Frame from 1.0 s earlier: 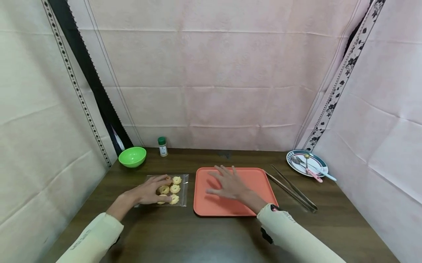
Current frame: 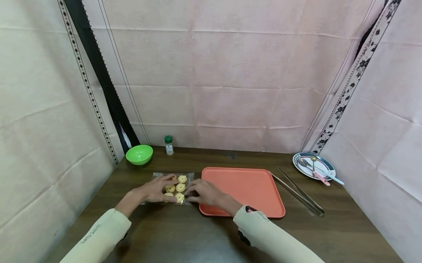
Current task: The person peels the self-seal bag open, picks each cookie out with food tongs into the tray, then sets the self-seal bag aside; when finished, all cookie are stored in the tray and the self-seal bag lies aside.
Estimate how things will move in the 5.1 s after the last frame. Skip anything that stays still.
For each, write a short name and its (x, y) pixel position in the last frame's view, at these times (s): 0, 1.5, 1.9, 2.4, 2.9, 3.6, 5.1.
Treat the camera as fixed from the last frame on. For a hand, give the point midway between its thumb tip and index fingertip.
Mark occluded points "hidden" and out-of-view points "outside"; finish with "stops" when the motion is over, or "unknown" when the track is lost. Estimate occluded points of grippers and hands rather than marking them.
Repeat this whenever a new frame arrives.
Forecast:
right hand: (185, 198) (187, 194) (188, 192) (187, 195) (191, 193) (190, 191) (190, 183)

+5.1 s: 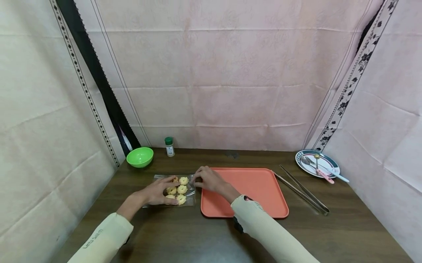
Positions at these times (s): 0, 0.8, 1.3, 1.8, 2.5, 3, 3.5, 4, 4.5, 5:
metal food tongs: (304, 193) (304, 193) (304, 193) (304, 193) (304, 193) (304, 193) (304, 193) (303, 191) (303, 183) (299, 174)
right hand: (191, 185) (198, 184) (208, 182) (224, 180) (264, 178) (290, 184) (304, 189) (302, 193) (307, 186) (304, 178)

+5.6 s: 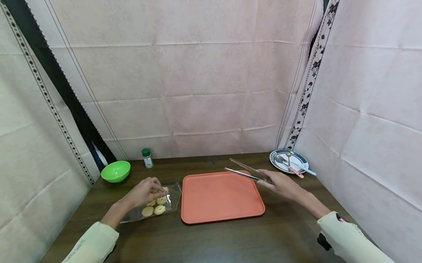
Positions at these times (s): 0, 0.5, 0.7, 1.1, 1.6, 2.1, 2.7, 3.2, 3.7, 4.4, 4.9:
metal food tongs: (253, 173) (234, 180) (226, 183) (211, 189) (196, 195) (191, 196) (192, 196) (193, 196) (196, 194) (225, 182) (244, 178)
round yellow cookie: (161, 201) (161, 201) (161, 201) (161, 201) (161, 201) (161, 201) (165, 200) (166, 199) (170, 196) (199, 181) (219, 175)
right hand: (256, 178) (234, 182) (227, 184) (213, 191) (198, 196) (190, 198) (194, 198) (193, 198) (197, 195) (225, 183) (244, 180)

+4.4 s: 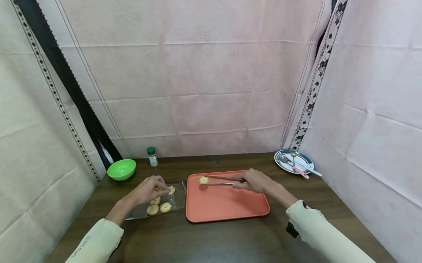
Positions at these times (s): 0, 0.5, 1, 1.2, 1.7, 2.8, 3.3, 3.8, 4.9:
metal food tongs: (230, 181) (249, 178) (256, 180) (257, 180) (257, 177) (219, 188) (201, 192) (194, 190) (193, 192)
round yellow cookie: (204, 180) (224, 174) (232, 177) stops
right hand: (229, 183) (249, 180) (257, 182) (257, 182) (257, 179) (220, 190) (203, 194) (194, 193) (193, 195)

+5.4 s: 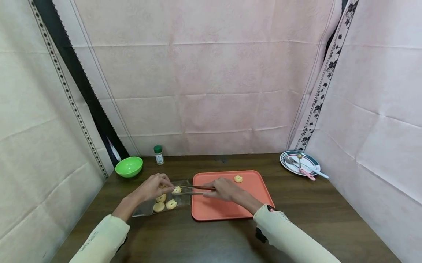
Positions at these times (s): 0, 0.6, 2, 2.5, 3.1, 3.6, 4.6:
metal food tongs: (202, 190) (219, 186) (253, 182) (253, 183) (254, 183) (253, 183) (239, 183)
round yellow cookie: (177, 190) (193, 185) (229, 178) stops
right hand: (201, 192) (219, 188) (254, 183) (255, 184) (254, 184) (254, 184) (239, 185)

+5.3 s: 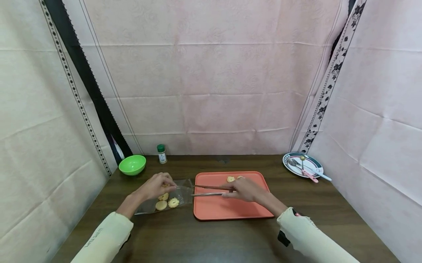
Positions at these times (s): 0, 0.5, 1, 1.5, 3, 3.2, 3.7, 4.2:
metal food tongs: (220, 191) (205, 196) (200, 195) (200, 196) (220, 189) (225, 187) (236, 184) (242, 181)
round yellow cookie: (173, 202) (173, 202) (172, 202) (173, 200) (194, 190) (199, 187) (211, 182) (217, 178)
right hand: (219, 193) (207, 198) (201, 196) (200, 197) (220, 190) (226, 189) (236, 185) (242, 183)

